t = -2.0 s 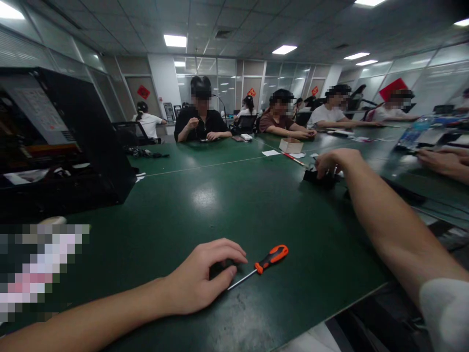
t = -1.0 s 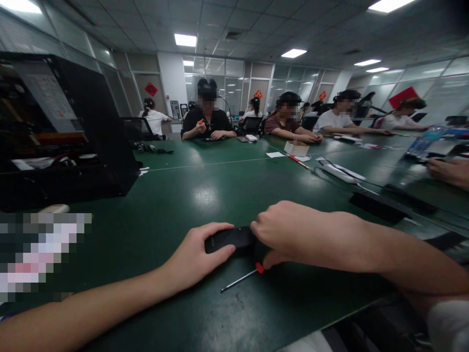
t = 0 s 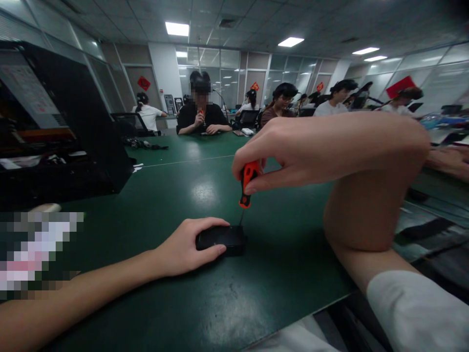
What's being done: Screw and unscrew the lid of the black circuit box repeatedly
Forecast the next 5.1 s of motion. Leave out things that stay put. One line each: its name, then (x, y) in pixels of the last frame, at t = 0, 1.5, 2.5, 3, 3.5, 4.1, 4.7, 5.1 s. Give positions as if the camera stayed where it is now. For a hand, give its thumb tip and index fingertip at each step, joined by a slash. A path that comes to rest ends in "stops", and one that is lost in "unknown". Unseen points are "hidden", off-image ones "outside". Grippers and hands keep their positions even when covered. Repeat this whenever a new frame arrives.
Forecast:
orange and black screwdriver: (246, 196) (237, 192) (238, 195) (233, 195) (228, 190) (229, 190) (219, 196) (214, 208)
right hand: (244, 194)/(242, 186) (242, 189)/(236, 186) (235, 189)/(238, 189) (229, 188)/(228, 193) (230, 185)/(226, 191) (228, 188)/(223, 186) (222, 190)/(215, 191) (217, 202)/(210, 206)

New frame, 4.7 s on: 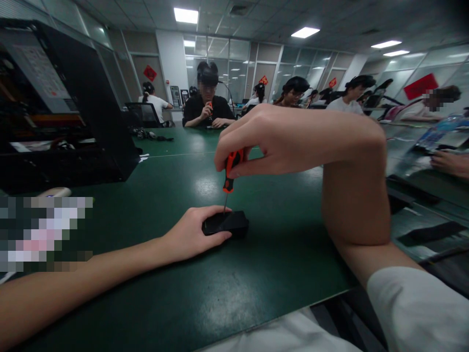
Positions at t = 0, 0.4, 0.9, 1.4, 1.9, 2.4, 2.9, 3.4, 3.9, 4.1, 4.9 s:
orange and black screwdriver: (229, 182) (224, 192) (225, 194) (227, 196) (232, 192) (230, 204) (229, 195) (230, 196) (222, 197) (224, 191) (229, 196)
right hand: (230, 177)/(222, 180) (225, 188)/(216, 194) (228, 190)/(217, 196) (227, 187)/(227, 194) (234, 190)/(233, 191) (220, 202)/(234, 201) (231, 196)/(223, 202) (225, 186)/(218, 193) (234, 188)/(216, 203) (224, 190)/(217, 194) (219, 200)/(226, 198)

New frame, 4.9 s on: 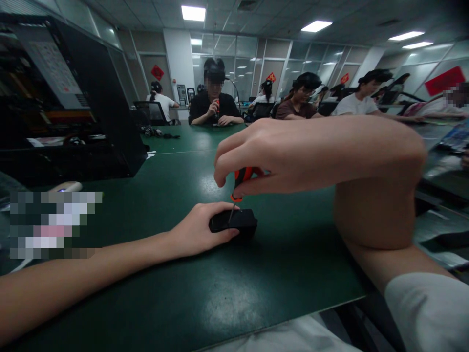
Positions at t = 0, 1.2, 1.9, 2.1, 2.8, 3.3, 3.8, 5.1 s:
orange and black screwdriver: hidden (269, 181) (276, 198) (262, 211) (251, 203) (250, 204) (251, 201) (248, 208)
flat black box lid: (233, 218) (230, 219) (230, 218) (230, 217) (229, 215) (229, 215) (229, 215) (225, 207)
left hand: (239, 232)/(240, 213) (236, 228)/(235, 214) (237, 229)/(237, 214) (236, 227)/(236, 212) (236, 226)/(238, 210) (236, 226)/(237, 211) (236, 226)/(239, 210) (233, 215)/(235, 203)
right hand: (229, 194)/(234, 193) (254, 154)/(271, 160) (264, 199)/(277, 205) (251, 208)/(259, 216) (250, 211)/(250, 203) (248, 213)/(246, 209) (252, 204)/(246, 198) (247, 214)/(239, 206)

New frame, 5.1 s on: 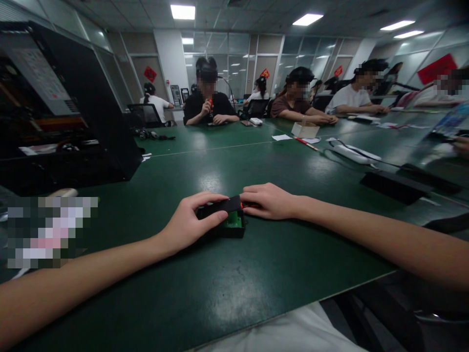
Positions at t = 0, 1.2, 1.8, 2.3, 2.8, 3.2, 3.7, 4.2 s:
black circuit box: (227, 225) (227, 225) (215, 221) (290, 137) (335, 165) stops
flat black box lid: (221, 206) (197, 187) (195, 186) (201, 180) (211, 189) (217, 195) (238, 184) (337, 156)
left hand: (228, 214)/(230, 202) (190, 176)/(210, 181) (191, 176)/(210, 181) (200, 175)/(211, 183) (217, 193)/(218, 184) (213, 208)/(224, 184) (220, 203)/(220, 182) (219, 203)/(225, 193)
right hand: (243, 211)/(235, 204) (245, 208)/(238, 199) (219, 238)/(210, 212) (288, 145)/(287, 132) (325, 159)/(331, 153) (240, 205)/(225, 186) (247, 192)/(236, 186) (338, 155)/(342, 153)

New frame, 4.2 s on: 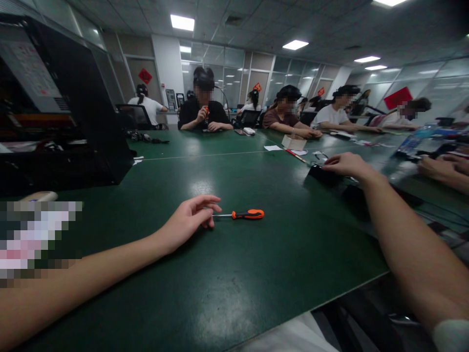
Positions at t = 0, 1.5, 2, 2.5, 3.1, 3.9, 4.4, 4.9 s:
orange and black screwdriver: (240, 215) (240, 215) (240, 215) (240, 215) (240, 215) (249, 250) (266, 311) (250, 176)
black circuit box: (356, 198) (356, 198) (356, 198) (360, 203) (215, 201) (217, 211) (220, 214) (217, 218)
left hand: (216, 211)/(221, 202) (217, 212)/(223, 212) (218, 212)/(223, 214) (211, 207)/(217, 205) (208, 206)/(209, 188) (218, 213)/(218, 198) (216, 216)/(220, 202) (212, 221)/(224, 205)

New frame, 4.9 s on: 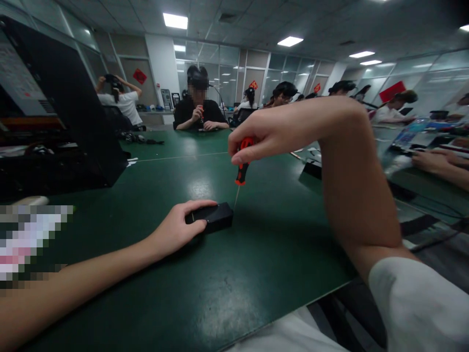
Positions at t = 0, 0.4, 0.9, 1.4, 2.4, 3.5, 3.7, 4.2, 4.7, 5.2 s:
orange and black screwdriver: (241, 175) (228, 173) (230, 174) (231, 174) (226, 173) (226, 172) (225, 173) (223, 175) (224, 178) (226, 174)
right hand: (233, 164)/(237, 164) (220, 161)/(225, 161) (221, 161)/(227, 163) (221, 156)/(228, 163) (224, 171)/(211, 169) (221, 173)/(212, 167) (227, 172)/(210, 172) (222, 177)/(210, 169) (222, 178)/(209, 172) (221, 169)/(212, 170)

